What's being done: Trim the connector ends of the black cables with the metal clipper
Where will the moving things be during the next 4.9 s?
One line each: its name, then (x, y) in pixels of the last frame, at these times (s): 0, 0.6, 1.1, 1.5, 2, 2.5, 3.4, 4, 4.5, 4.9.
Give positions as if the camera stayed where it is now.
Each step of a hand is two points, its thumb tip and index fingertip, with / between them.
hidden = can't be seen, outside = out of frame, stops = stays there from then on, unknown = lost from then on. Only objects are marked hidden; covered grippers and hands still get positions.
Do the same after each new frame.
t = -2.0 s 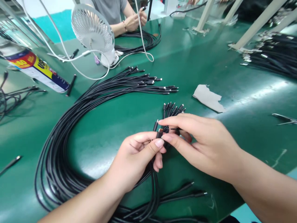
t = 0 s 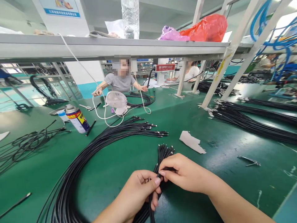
black cable with connector ends: (151, 208) (151, 209) (152, 211) (151, 209) (151, 208) (151, 209) (151, 209) (151, 213) stops
left hand: (165, 175)/(159, 190) (164, 176)/(159, 188) (165, 174)/(161, 190) (163, 175)/(160, 182) (163, 176)/(151, 179) stops
right hand: (160, 172)/(159, 181) (160, 171)/(161, 183) (161, 170)/(162, 181) (162, 161)/(161, 167) (162, 163)/(157, 166) (162, 164)/(156, 167) (161, 171)/(156, 172) (162, 172)/(156, 171) (163, 171)/(155, 168) (164, 173)/(155, 166)

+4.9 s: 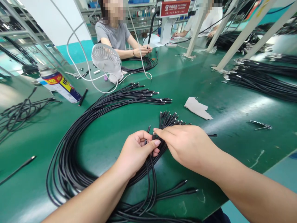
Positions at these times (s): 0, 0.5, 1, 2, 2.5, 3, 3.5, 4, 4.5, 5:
black cable with connector ends: (152, 170) (152, 171) (152, 171) (152, 171) (155, 171) (159, 170) (158, 168) stops
thin black trimming tool: (191, 134) (191, 134) (190, 135) (191, 133) (184, 131) (178, 129) (176, 129) (174, 133) stops
left hand: (164, 141)/(152, 142) (163, 140)/(153, 143) (163, 140)/(152, 142) (163, 140)/(154, 141) (166, 143)/(160, 143) (166, 141)/(168, 143) (168, 144)/(168, 145) (168, 143)/(167, 142) (167, 145)/(166, 147) (169, 147)/(169, 145)
right hand: (165, 137)/(155, 132) (165, 137)/(156, 132) (165, 137)/(156, 132) (166, 134)/(156, 131) (161, 129)/(162, 136) (165, 128)/(161, 134) (162, 130)/(161, 138) (161, 137)/(161, 144) (162, 138)/(161, 143) (159, 139)/(161, 144)

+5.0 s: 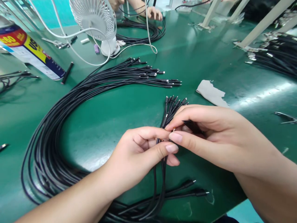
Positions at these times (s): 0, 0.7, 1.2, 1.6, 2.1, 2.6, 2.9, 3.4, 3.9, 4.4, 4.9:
thin black trimming tool: (195, 128) (198, 123) (199, 117) (199, 120) (198, 125) (202, 118) (204, 115) (201, 117) (200, 119) (196, 126) (200, 117)
left hand: (183, 144)/(184, 143) (178, 142)/(182, 148) (178, 141)/(185, 148) (177, 141)/(186, 153) (179, 142)/(181, 151) (178, 142)/(184, 145) (179, 145)/(188, 145) (179, 142)/(181, 140) (177, 138)/(178, 147) (178, 143)/(183, 153) (174, 140)/(181, 150)
right hand: (168, 133)/(170, 140) (171, 120)/(178, 139) (176, 118)/(177, 130) (175, 122)/(177, 134) (173, 123)/(175, 138) (176, 117)/(179, 130) (177, 111)/(182, 123) (177, 116)/(180, 127) (176, 117)/(177, 129) (170, 127)/(176, 143) (176, 117)/(178, 128)

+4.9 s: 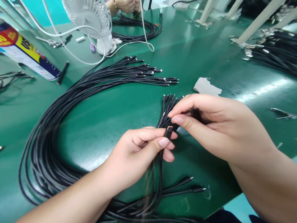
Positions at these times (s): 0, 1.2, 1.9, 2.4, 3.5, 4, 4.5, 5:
black cable with connector ends: (161, 170) (159, 170) (162, 175) (161, 178) (155, 177) (162, 183) (156, 177) (157, 176)
thin black trimming tool: (195, 115) (191, 118) (194, 122) (193, 124) (216, 103) stops
left hand: (171, 138)/(178, 148) (174, 133)/(178, 137) (171, 146)/(190, 148) (166, 155)/(195, 154) (172, 140)/(160, 140) (177, 150)/(169, 150) (176, 141)/(162, 140) (175, 150)/(167, 125)
right hand: (172, 115)/(174, 126) (173, 116)/(171, 122) (175, 118)/(169, 124) (174, 119)/(168, 124) (163, 107)/(156, 112) (158, 130)/(165, 135) (164, 123)/(170, 125) (164, 122)/(170, 124)

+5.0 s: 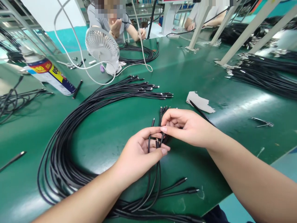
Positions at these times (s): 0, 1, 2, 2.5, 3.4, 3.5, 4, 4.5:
black cable with connector ends: (155, 173) (151, 173) (150, 168) stops
left hand: (169, 151)/(163, 131) (171, 154)/(159, 128) (171, 147)/(155, 139) (171, 142)/(162, 141) (173, 147)/(168, 147) (174, 147)/(169, 146) (169, 143)/(168, 148) (168, 139)/(167, 145)
right hand: (160, 128)/(164, 130) (156, 139)/(165, 146) (160, 125)/(167, 138) (164, 116)/(158, 118) (163, 123)/(166, 133) (163, 124)/(165, 133) (162, 131)/(164, 143) (163, 126)/(162, 134)

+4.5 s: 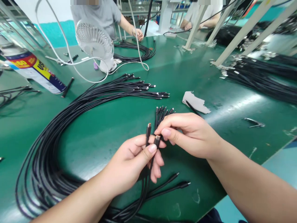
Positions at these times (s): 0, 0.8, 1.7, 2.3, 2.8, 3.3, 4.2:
black cable with connector ends: (146, 177) (143, 173) (141, 161) (142, 163) (143, 165) stops
thin black trimming tool: (194, 110) (189, 100) (158, 132) (159, 132) (168, 130) (179, 128) (181, 128)
left hand: (163, 143)/(163, 149) (162, 137)/(160, 144) (159, 134)/(160, 144) (159, 138)/(159, 143) (158, 138)/(158, 145) (156, 137)/(158, 148) (158, 139)/(159, 147)
right hand: (159, 129)/(158, 138) (182, 95)/(182, 98) (165, 132)/(156, 138) (163, 132)/(155, 136) (163, 135)/(156, 142) (165, 134)/(155, 136) (167, 134)/(155, 134)

